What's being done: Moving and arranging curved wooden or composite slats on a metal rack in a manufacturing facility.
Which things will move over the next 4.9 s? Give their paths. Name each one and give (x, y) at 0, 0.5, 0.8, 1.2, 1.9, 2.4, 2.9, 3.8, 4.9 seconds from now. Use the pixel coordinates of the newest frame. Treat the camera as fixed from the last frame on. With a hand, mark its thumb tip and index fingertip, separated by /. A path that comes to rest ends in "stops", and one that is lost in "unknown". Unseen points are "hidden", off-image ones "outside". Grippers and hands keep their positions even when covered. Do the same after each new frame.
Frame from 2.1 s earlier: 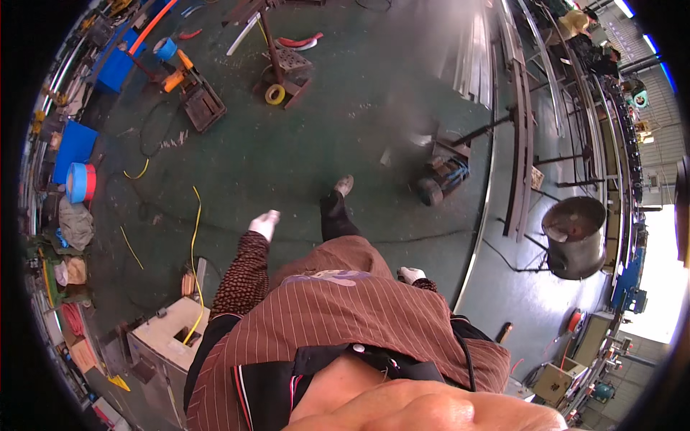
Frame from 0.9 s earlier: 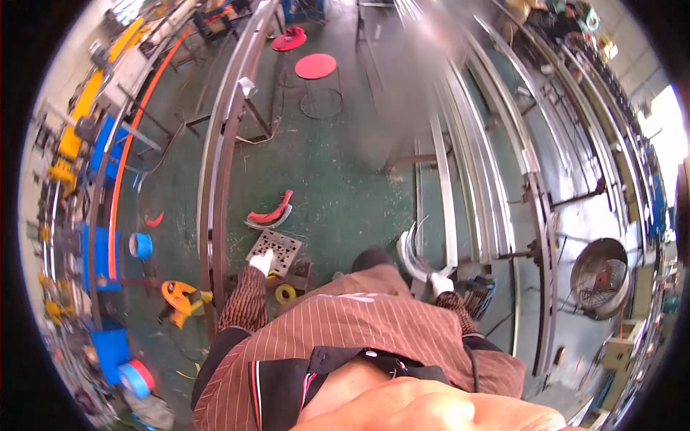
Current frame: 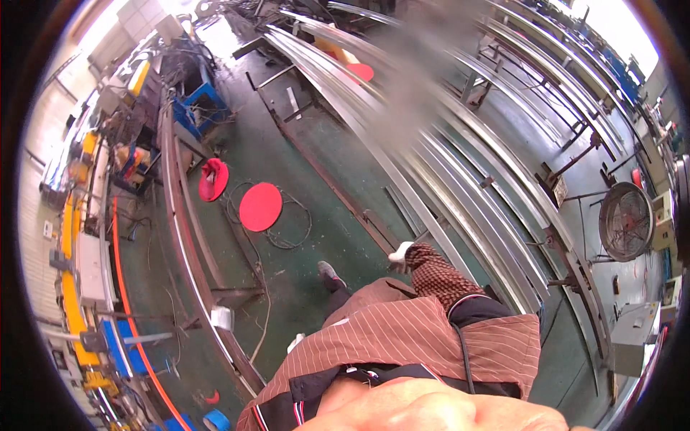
long shiny metal slat: hidden hidden hidden hidden hidden (363, 94) (327, 113) (299, 132) (298, 145)
long shiny metal slat: hidden hidden hidden hidden hidden hidden hidden (378, 100) (321, 126)
left hand: (296, 331)/(303, 336) (242, 247)/(248, 255) (255, 200)/(261, 206) (257, 211)/(248, 207) (231, 155)/(233, 158) (227, 174)/(229, 181) (281, 131)/(287, 138) (296, 120)/(304, 130) (293, 129)/(296, 140)
right hand: (385, 260)/(394, 269) (410, 262)/(418, 275) (412, 276)/(420, 286) (398, 234)/(407, 241) (346, 103)/(356, 100) (373, 91)/(382, 97) (356, 122)/(355, 124) (384, 99)/(391, 106) (333, 142)/(334, 128)

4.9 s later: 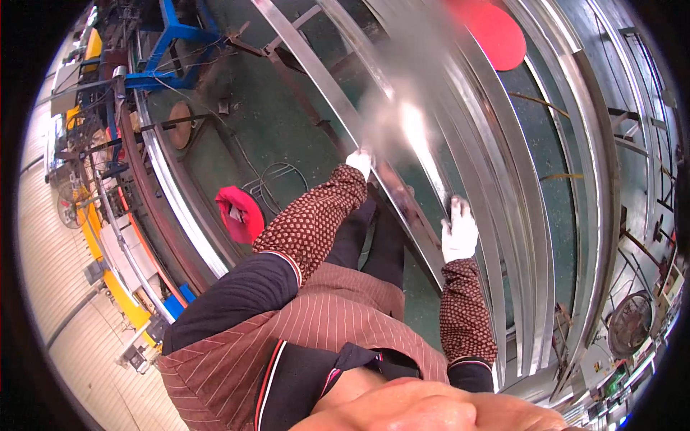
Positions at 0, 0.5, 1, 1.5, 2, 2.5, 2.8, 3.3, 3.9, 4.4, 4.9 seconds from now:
long shiny metal slat: (379, 176) (377, 176) (378, 182) (378, 182) (379, 184) (383, 187) (374, 182) (382, 191) (375, 186) (373, 187) (372, 191)
long shiny metal slat: (429, 164) (404, 172) (405, 167) (398, 175) (389, 182) (390, 185) (378, 180) (385, 190) (379, 184) stops
long shiny metal slat: hidden hidden hidden hidden hidden hidden hidden (467, 200) (393, 182) stops
long shiny metal slat: hidden hidden hidden hidden hidden hidden hidden hidden hidden (440, 169) (418, 169)
left hand: (368, 137)/(374, 154) (364, 140)/(369, 160) (357, 148)/(361, 165) (364, 147)/(368, 164) (359, 143)/(380, 154) (366, 143)/(374, 155) (356, 134)/(370, 141) (360, 130)/(369, 136) (354, 139)/(352, 139) (353, 138)/(357, 140) (353, 136)/(349, 141)
right hand: (449, 220)/(457, 197) (435, 238)/(439, 226) (430, 236)/(438, 224) (438, 248)/(442, 243) (430, 249)/(436, 235) (424, 266)/(431, 271) (421, 262)/(430, 269) (460, 225)/(477, 209) (459, 235)/(467, 224) (457, 228)/(461, 225) (458, 236)/(461, 237)

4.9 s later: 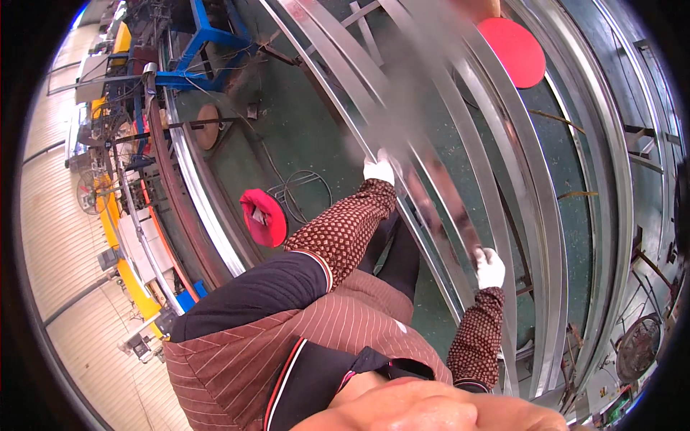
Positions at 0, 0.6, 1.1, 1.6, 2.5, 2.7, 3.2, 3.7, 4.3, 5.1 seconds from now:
long shiny metal slat: (442, 183) (423, 197) (418, 197) (418, 201) hidden hidden hidden hidden hidden hidden
long shiny metal slat: (482, 172) (482, 172) (482, 172) (482, 172) (482, 172) (487, 177) (484, 152) (459, 169) (420, 192) (413, 184)
left hand: (381, 146)/(378, 152) (379, 148)/(377, 152) (386, 142)/(387, 148) (404, 160)/(396, 159) (381, 139)/(372, 146) (381, 138)/(371, 143) (387, 144)/(373, 147) (383, 141)/(371, 147) stops
right hand: (477, 252)/(480, 252) (453, 279)/(466, 269) (448, 279)/(458, 274) (445, 294)/(455, 275) (458, 249)/(484, 227) (484, 215)/(507, 203) (496, 234)/(512, 226) (493, 292)/(499, 285) (449, 242)/(451, 243) (529, 177)/(543, 176)

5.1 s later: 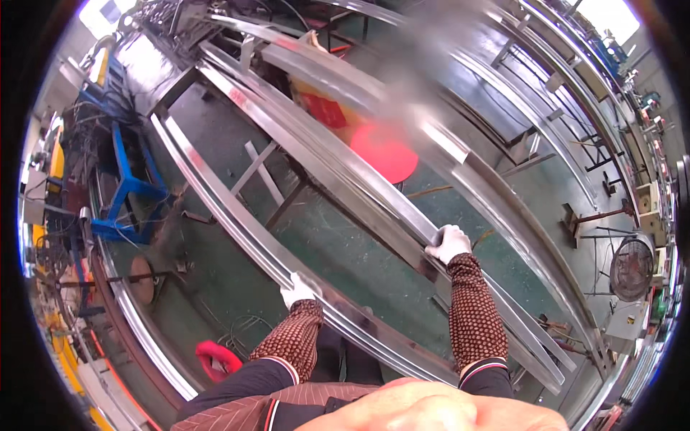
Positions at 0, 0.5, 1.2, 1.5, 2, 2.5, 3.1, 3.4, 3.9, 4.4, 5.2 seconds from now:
long shiny metal slat: (335, 303) (335, 303) (335, 303) (335, 303) (335, 303) (335, 303) (330, 310) (329, 308) (332, 316) hidden hidden
long shiny metal slat: (404, 212) (358, 267) (342, 287) (346, 287) (348, 288) (348, 287) (337, 303) (333, 301) (333, 310) hidden hidden
long shiny metal slat: hidden hidden hidden hidden hidden hidden hidden hidden hidden (414, 227) (398, 238)
left hand: (295, 272)/(290, 279) (292, 271)/(287, 278) (292, 270)/(288, 276) (293, 270)/(289, 275) (292, 269)/(289, 274) (297, 269)/(290, 275) (288, 269)/(288, 272) (291, 266)/(281, 274) (298, 268)/(273, 276) (296, 268)/(276, 275) (297, 271)/(275, 281)
right hand: (429, 249)/(440, 240) (416, 312)/(420, 311) (382, 312)/(388, 314) (378, 313)/(384, 313) (378, 315)/(382, 312) (380, 318)/(384, 317) (392, 340)/(402, 339) (387, 344)/(397, 341) (377, 361)/(391, 338) (430, 261)/(454, 235) (418, 274)/(429, 263)

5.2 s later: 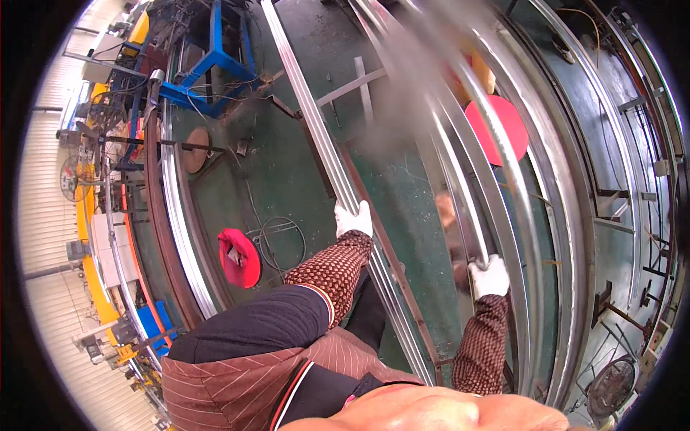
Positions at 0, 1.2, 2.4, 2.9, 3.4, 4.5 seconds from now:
long shiny metal slat: (472, 221) (397, 240) (394, 252) (383, 251) hidden hidden
long shiny metal slat: hidden hidden hidden hidden (471, 231) (395, 252)
right hand: (471, 265)/(486, 261) (423, 343)/(435, 334) (421, 316)/(424, 323) (402, 309)/(408, 307) (464, 268)/(478, 255) (408, 277)/(414, 274)

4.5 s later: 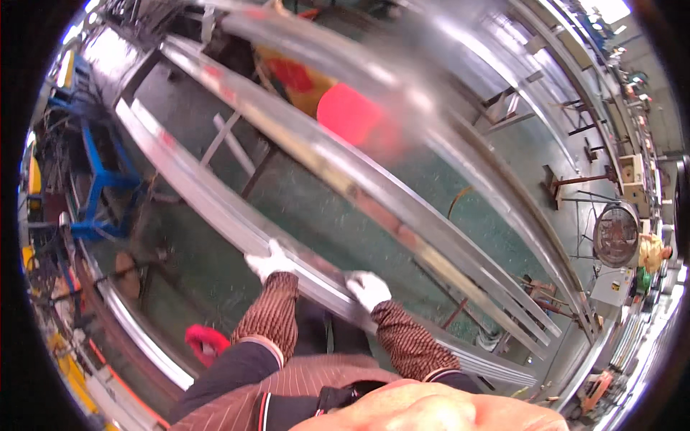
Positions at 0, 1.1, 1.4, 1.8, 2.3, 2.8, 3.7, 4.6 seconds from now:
long shiny metal slat: hidden (367, 203) (349, 239) (335, 248) (330, 265) (321, 268) hidden hidden
long shiny metal slat: hidden hidden (376, 213) (376, 213) (376, 213) (376, 213) (369, 212) (319, 257)
right hand: (348, 281)/(353, 275) (399, 237)/(409, 221) (405, 298)/(412, 286) (388, 286)/(399, 282) (384, 298)/(391, 290) (374, 304)/(381, 298) (388, 248)/(401, 238) (379, 303)/(389, 289)

